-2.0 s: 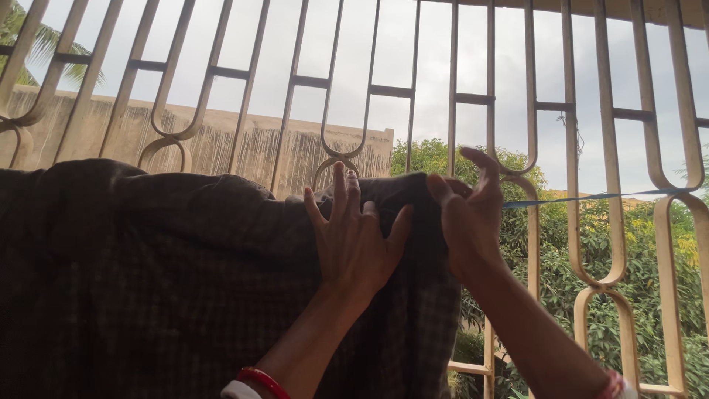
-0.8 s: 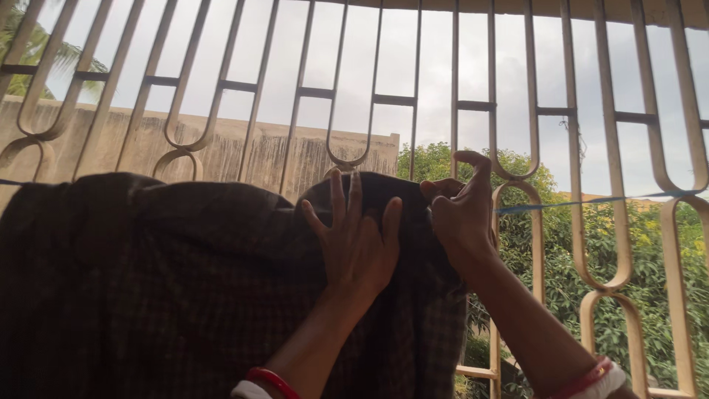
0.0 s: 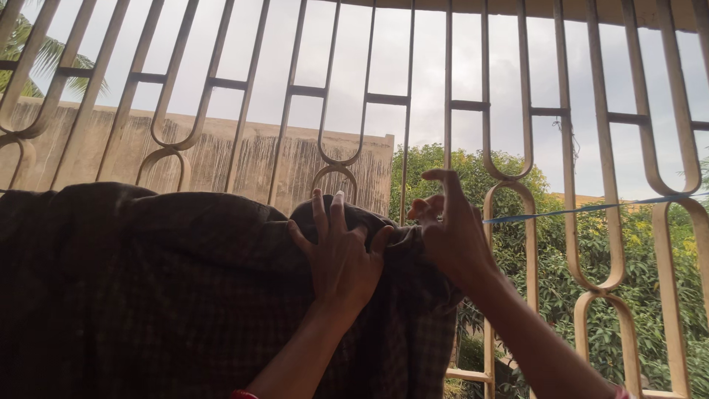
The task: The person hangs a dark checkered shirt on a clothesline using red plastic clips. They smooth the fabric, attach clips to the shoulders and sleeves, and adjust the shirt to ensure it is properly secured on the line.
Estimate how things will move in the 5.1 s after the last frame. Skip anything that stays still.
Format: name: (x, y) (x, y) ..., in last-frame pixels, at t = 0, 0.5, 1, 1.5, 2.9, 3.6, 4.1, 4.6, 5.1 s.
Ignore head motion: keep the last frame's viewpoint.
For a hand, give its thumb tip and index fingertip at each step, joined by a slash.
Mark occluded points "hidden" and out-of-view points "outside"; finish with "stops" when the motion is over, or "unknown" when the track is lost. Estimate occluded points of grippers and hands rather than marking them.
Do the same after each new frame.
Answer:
dark checkered shirt: (222, 297) (223, 296) (222, 290) (231, 276) (244, 279) (248, 281) (238, 283) (240, 284) (234, 287)
left hand: (390, 229)/(363, 248) (389, 235)/(367, 249) (383, 216)/(366, 232) (375, 229)/(354, 245) (413, 232)/(396, 219) (293, 232)/(285, 198) (293, 242)/(289, 207) (295, 244)/(288, 208) (283, 245)/(279, 212)
right hand: (417, 206)/(420, 179) (400, 224)/(398, 216) (447, 163)/(482, 149) (462, 213)/(486, 193) (434, 201)/(434, 152) (498, 241)/(536, 184) (423, 193)/(456, 155) (503, 194)/(533, 151) (489, 216)/(506, 179)

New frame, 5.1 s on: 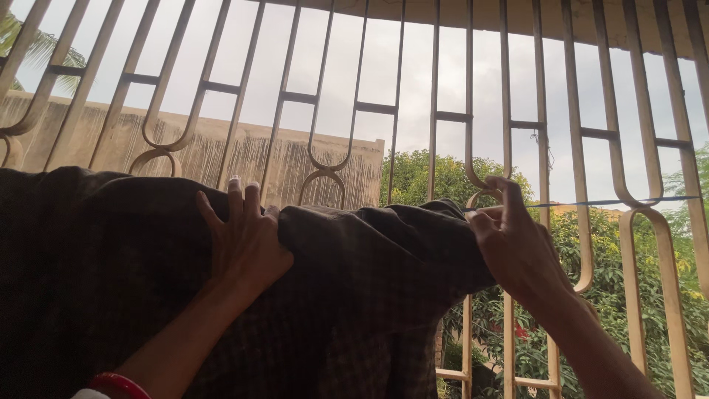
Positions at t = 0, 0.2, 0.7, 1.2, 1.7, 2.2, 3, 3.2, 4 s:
right hand: (475, 223)/(492, 186) (413, 217)/(427, 169) (515, 222)/(519, 182) (450, 259)/(486, 203) (493, 244)/(507, 199) (466, 302)/(458, 234) (420, 185)/(449, 141) (408, 194)/(419, 150) (406, 223)/(407, 174)

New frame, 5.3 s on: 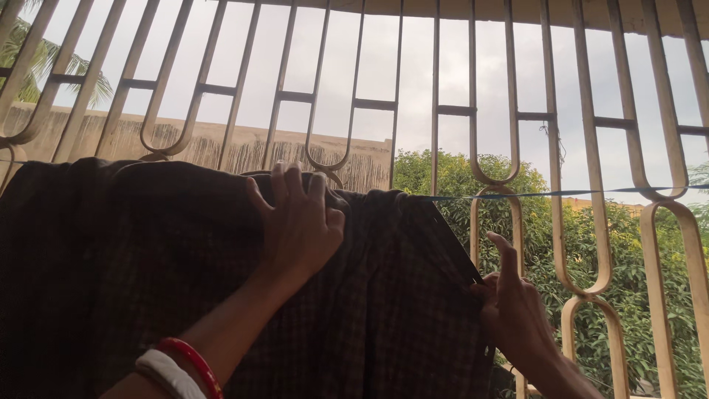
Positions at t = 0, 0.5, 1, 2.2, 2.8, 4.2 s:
dark checkered shirt: (238, 283) (229, 274) (249, 262) (288, 265) (291, 262) (311, 283)
left hand: (330, 213)/(316, 184) (348, 233)/(332, 232) (360, 175)/(343, 180) (293, 212)/(307, 186) (228, 218)/(237, 174) (116, 331)/(128, 282)
right hand: (489, 291)/(494, 232) (474, 280)/(481, 220) (507, 297)/(515, 240) (395, 242)/(434, 182) (405, 225)/(440, 176) (277, 319)/(306, 262)

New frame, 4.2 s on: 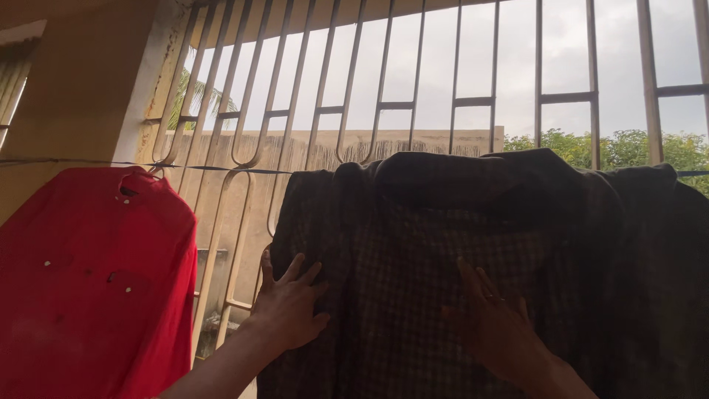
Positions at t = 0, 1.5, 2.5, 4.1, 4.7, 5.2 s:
dark checkered shirt: (476, 283) (269, 310) hidden hidden hidden hidden
left hand: (325, 318)/(323, 280) (18, 369)/(30, 317) outside outside outside outside
right hand: (448, 315)/(465, 263) (62, 358)/(118, 298) outside unknown

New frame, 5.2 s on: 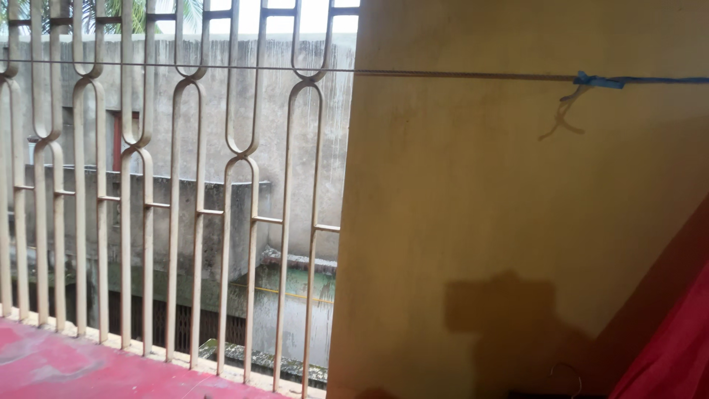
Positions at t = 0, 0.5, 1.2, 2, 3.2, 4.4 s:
red plastic clip: hidden (277, 395) outside outside (317, 398) outside
left hand: (265, 391)/(269, 398) (256, 396)/outside outside outside outside (460, 387)/(455, 370)
right hand: outside outside/(365, 395) outside outside outside outside

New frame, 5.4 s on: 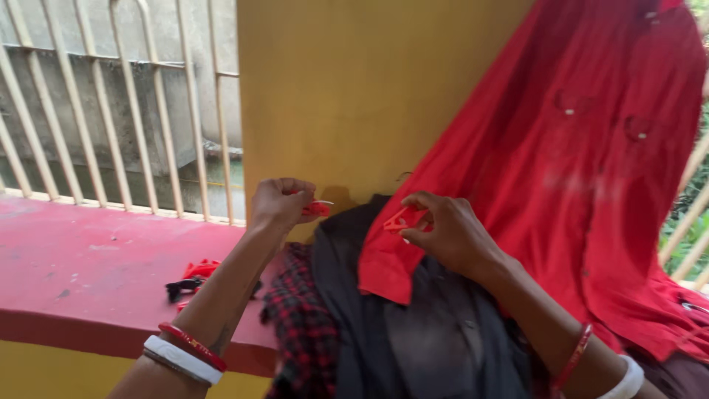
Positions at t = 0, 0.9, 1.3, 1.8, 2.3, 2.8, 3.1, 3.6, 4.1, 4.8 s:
red plastic clip: (399, 222) (281, 295) (276, 295) (264, 293) (267, 289) (274, 285) (308, 259) (411, 228) (699, 255) outside
red plastic clip: (317, 208) (197, 313) (186, 311) (171, 308) (171, 308) (171, 308) (171, 308) (171, 308) hidden hidden
red plastic clip: (204, 268) (204, 268) (254, 313) (253, 318) (239, 295) (232, 283) (245, 265) (313, 209) (481, 197) outside
left hand: (311, 190)/(313, 189) (189, 306)/(199, 302) (230, 309)/(233, 294) (232, 315)/(234, 303) (227, 297)/(221, 282) (219, 290)/(220, 269) (235, 273)/(231, 250) (308, 228)/(301, 196) (497, 218)/(502, 178) outside
right hand: (402, 232)/(405, 200) (278, 304)/(288, 280) (276, 302)/(284, 278) (262, 304)/(270, 279) (265, 299)/(273, 275) (271, 295)/(282, 270) (308, 269)/(319, 247) (411, 240)/(428, 208) (696, 275)/outside outside

